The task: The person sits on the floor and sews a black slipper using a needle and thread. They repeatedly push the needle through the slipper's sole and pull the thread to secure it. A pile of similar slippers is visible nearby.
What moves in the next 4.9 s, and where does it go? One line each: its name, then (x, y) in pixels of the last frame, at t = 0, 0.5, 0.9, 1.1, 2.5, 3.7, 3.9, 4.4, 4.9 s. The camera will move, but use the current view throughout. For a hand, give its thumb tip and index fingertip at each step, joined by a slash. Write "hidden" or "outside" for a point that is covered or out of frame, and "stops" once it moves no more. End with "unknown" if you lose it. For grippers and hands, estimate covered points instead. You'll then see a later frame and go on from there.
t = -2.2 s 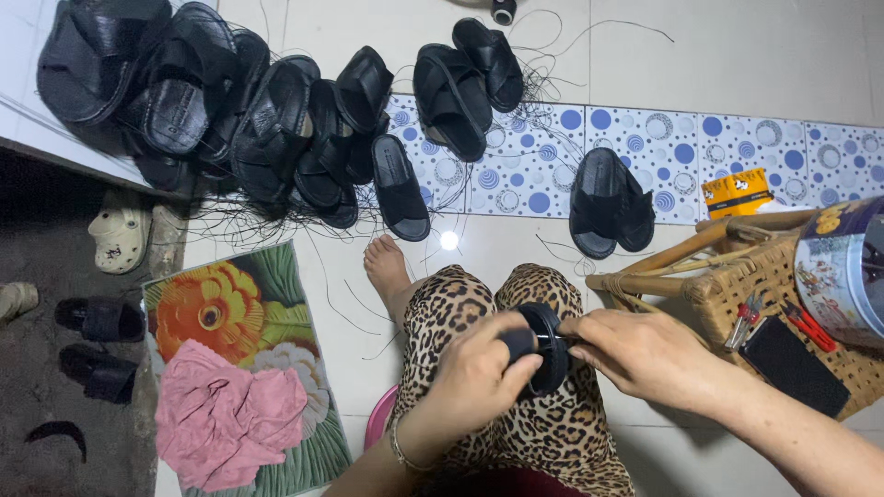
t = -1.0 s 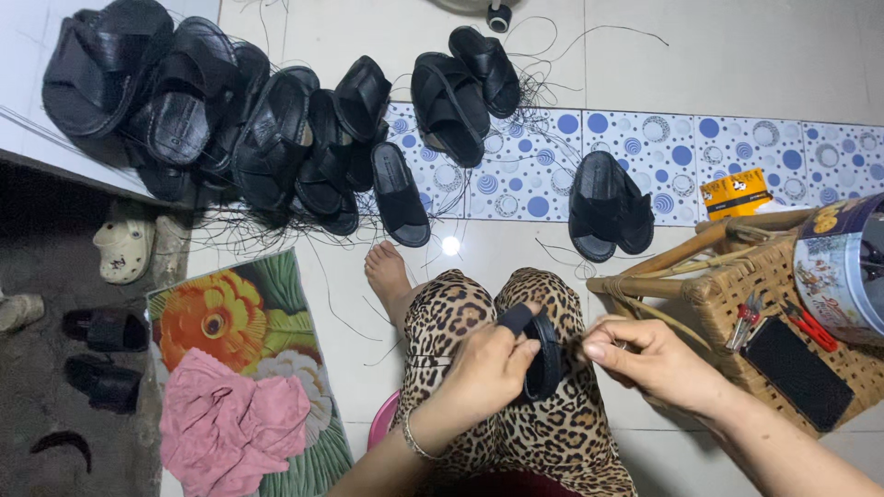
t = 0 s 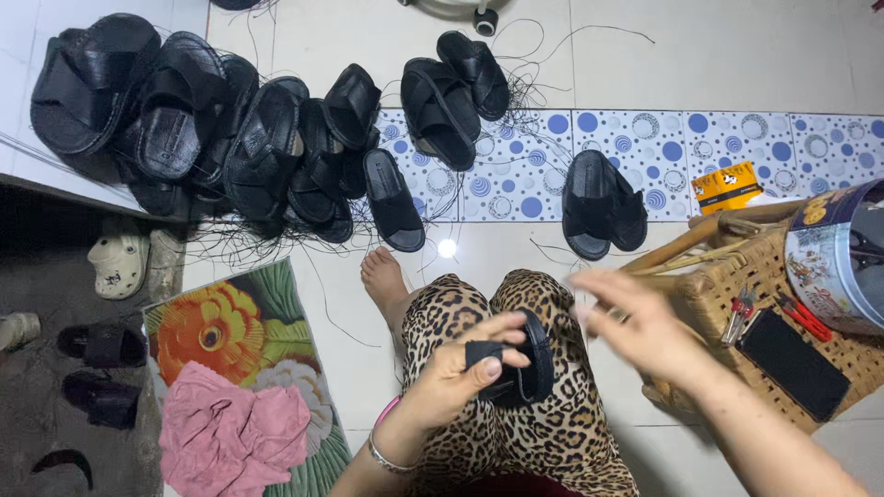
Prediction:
black cross-strap slipper: (526, 362) (522, 359) (518, 357) (518, 357) (518, 357) (548, 354) (545, 352) (536, 355) (535, 345)
wooden-handled sewing awl: (697, 264) (730, 231) (612, 364) hidden (599, 373) (611, 379) (598, 370) (586, 371) (585, 374)
thin black thread: (519, 376) (504, 352) (479, 331) (441, 341) (377, 386) hidden hidden (440, 387) (441, 386)
left hand: (497, 366)/(524, 364) (473, 366)/(488, 387) (362, 294)/(397, 296) (351, 294)/(373, 304) (248, 380)/(242, 388) (573, 397)/(549, 321) (570, 396)/(546, 319) (532, 395)/(539, 390) (556, 392)/(556, 369)
right hand: (588, 308)/(576, 278) (735, 254)/(721, 225) (571, 374)/(579, 383) (579, 324)/(567, 360) (566, 380)/(576, 318) (636, 398)/(577, 370) (615, 393)/(574, 366) (591, 385)/(602, 381) (599, 391)/(577, 364)

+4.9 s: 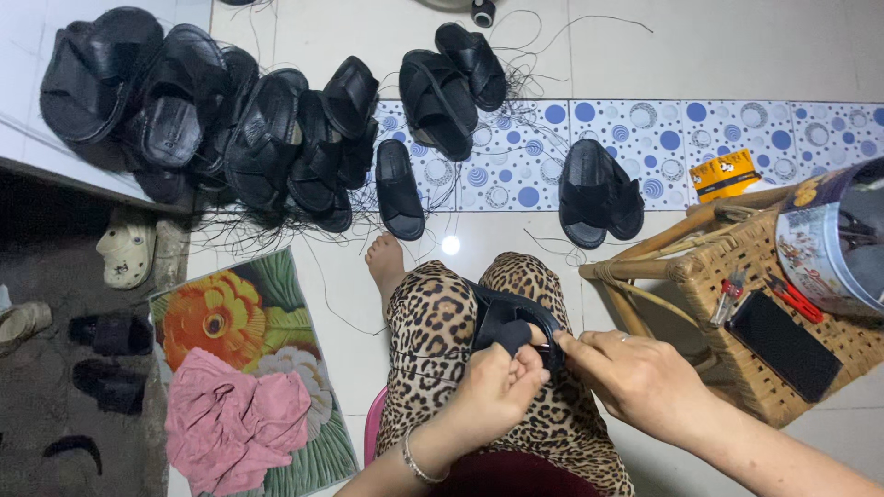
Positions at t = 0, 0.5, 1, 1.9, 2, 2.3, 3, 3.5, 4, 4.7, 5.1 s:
black cross-strap slipper: (522, 323) (523, 329) (528, 335) (522, 323) (523, 323) (520, 324) (530, 331) (523, 328) (521, 343) (515, 335) (515, 335)
wooden-handled sewing awl: (569, 348) (568, 352) (576, 349) (588, 344) (581, 343) (555, 340) (660, 347) (619, 377) (571, 411) hidden hidden
thin black thread: (428, 359) (533, 349) (593, 322) (532, 360) (535, 359) (526, 346) (577, 349) (550, 349) (538, 381) (544, 367) (510, 340)
left hand: (539, 364)/(541, 343) (523, 362)/(531, 356) (520, 338)/(521, 309) (532, 358)/(512, 318) (533, 358)/(507, 315) (520, 352)/(497, 303) (513, 331)/(519, 298) (528, 347)/(522, 337) (509, 363)/(498, 382) (487, 392)/(478, 406) (347, 286)/(374, 286)
right hand: (582, 365)/(561, 338) (574, 366)/(559, 338) (700, 374)/(670, 328) (617, 362)/(562, 338) (613, 362)/(565, 340) (585, 364)/(560, 342) (633, 373)/(611, 328) (585, 380)/(584, 378) (576, 410)/(560, 413) (732, 282)/(737, 259) (579, 389)/(593, 401)

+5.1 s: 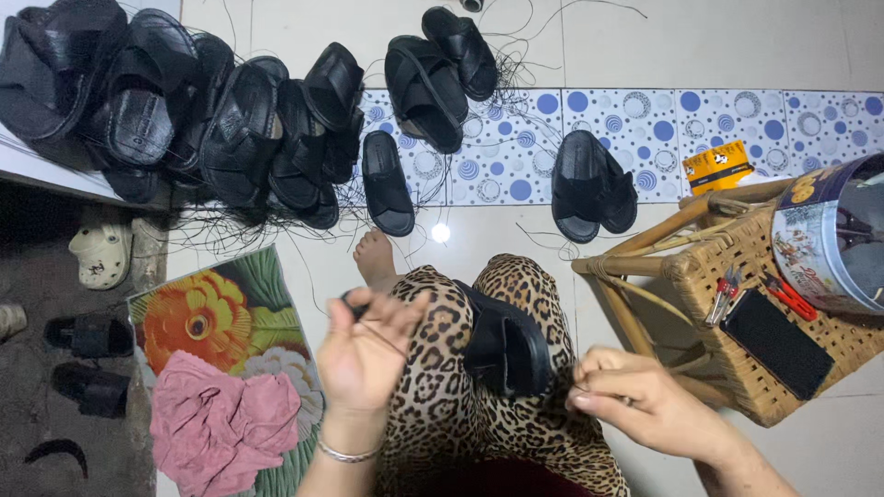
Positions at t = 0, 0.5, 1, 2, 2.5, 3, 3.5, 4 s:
black cross-strap slipper: (506, 345) (506, 345) (506, 345) (527, 338) (528, 337) (513, 343) stops
wooden-handled sewing awl: hidden hidden hidden (567, 351) (557, 344) (629, 368) stops
thin black thread: (504, 352) (507, 347) (385, 352) hidden hidden hidden hidden (323, 362)
left hand: (331, 298)/(360, 298) (480, 331)/(483, 304) (273, 324)/(252, 339) (549, 369)/(523, 312) (546, 370)/(521, 305) (573, 332)/(601, 348) (571, 397)/(534, 276) (421, 349)/(498, 355)
right hand: (577, 403)/(591, 413) (596, 327)/(571, 359) (598, 374)/(558, 335) (596, 371)/(563, 344) (562, 356)/(559, 335) (491, 479)/(534, 425) (624, 318)/(570, 330) (462, 496)/(438, 460)

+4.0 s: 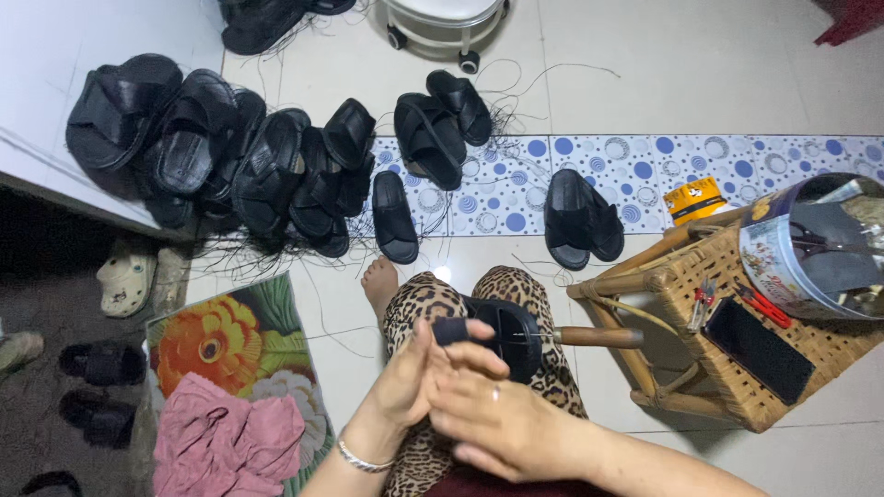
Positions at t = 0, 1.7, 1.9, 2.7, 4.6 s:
left hand: (421, 322)/(488, 334) (471, 383)/(475, 403) (478, 399)/(469, 349) (496, 384)/(511, 399) (497, 364)/(504, 313)
right hand: (456, 453)/(435, 420) (451, 453)/(459, 434) (492, 361)/(473, 353) (453, 484)/(470, 465) (532, 294)/(500, 291)

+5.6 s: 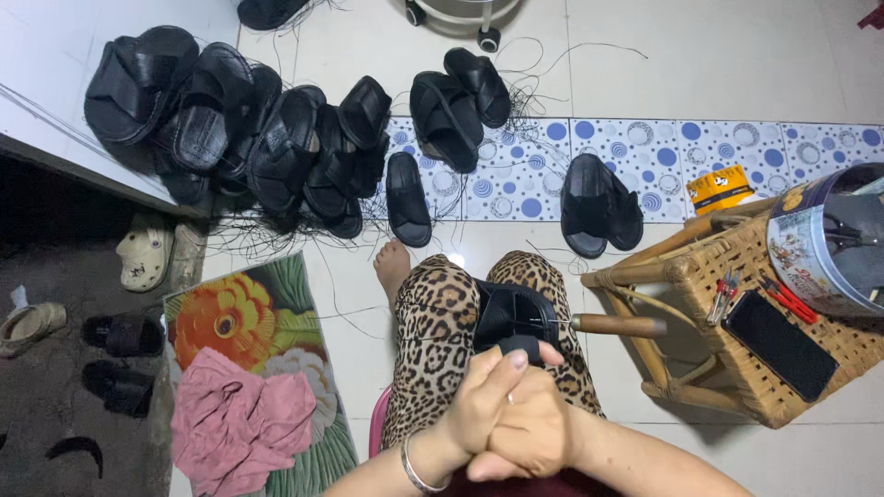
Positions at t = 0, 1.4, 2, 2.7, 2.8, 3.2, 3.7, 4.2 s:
black cross-strap slipper: (515, 318) (515, 318) (515, 318) (515, 318) (515, 318) (523, 312) (541, 325) (531, 321)
wooden-handled sewing awl: (615, 326) (615, 326) (615, 326) (578, 325) (579, 325) (582, 328) (598, 340) (623, 327)
left hand: (517, 355)/(555, 364) (487, 357)/(501, 357) (381, 303)/(446, 255) (544, 372)/(541, 372) (539, 372)/(541, 369) (519, 331)/(525, 329) (527, 331)/(528, 299) (521, 325)/(522, 292)
right hand: (482, 465)/(499, 446) (520, 343)/(486, 356) (440, 472)/(432, 404) (565, 341)/(573, 314) (566, 343)/(559, 304) (571, 348)/(557, 312) (611, 360)/(578, 328) (614, 335)/(590, 316)

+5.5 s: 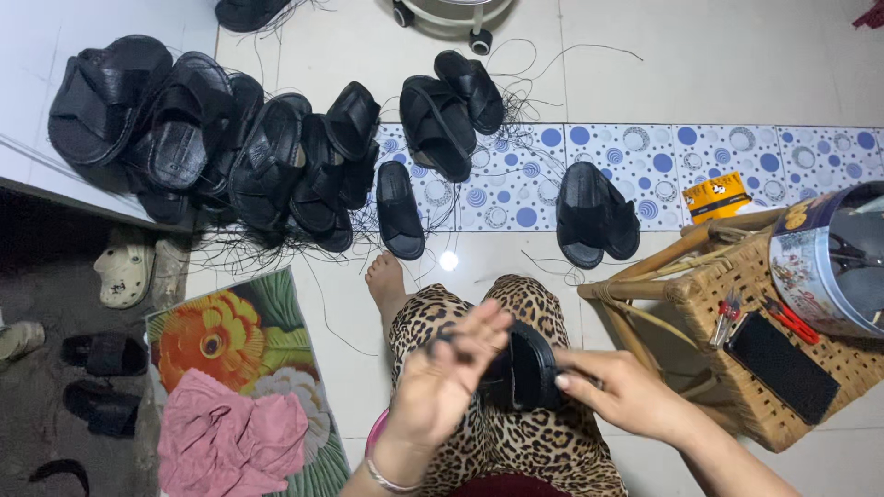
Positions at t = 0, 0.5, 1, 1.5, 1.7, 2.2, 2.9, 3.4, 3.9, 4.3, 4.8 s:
black cross-strap slipper: (522, 367) (522, 367) (522, 367) (498, 326) (514, 346) (527, 349) (516, 339) (521, 344) (517, 345) (513, 344) (510, 346)
wooden-handled sewing awl: (583, 373) (598, 318) (588, 337) (572, 386) (584, 383) (595, 402) (599, 388) (571, 381) (575, 386) (581, 391) (588, 397)
thin black thread: (512, 366) (480, 365) (514, 365) (417, 377) (413, 391) hidden hidden hidden (534, 383) (597, 378) (540, 401)
left hand: (443, 344)/(480, 349) (388, 325)/(410, 356) (463, 342)/(466, 338) (298, 364)/(316, 382) (310, 383)/(312, 406) (549, 414)/(523, 348) (557, 408)/(538, 342) (552, 410)/(536, 351) (529, 388)/(536, 386) (520, 377)/(524, 353) (535, 408)/(528, 366)
right hand: (562, 381)/(554, 356) (589, 295)/(590, 336) (547, 348)/(547, 316) (552, 368)/(553, 340) (562, 395)/(570, 335) (600, 423)/(572, 386) (609, 411)/(564, 382) (567, 392)/(570, 382) (575, 398)/(568, 379) (740, 419)/(691, 365) (598, 406)/(566, 388)

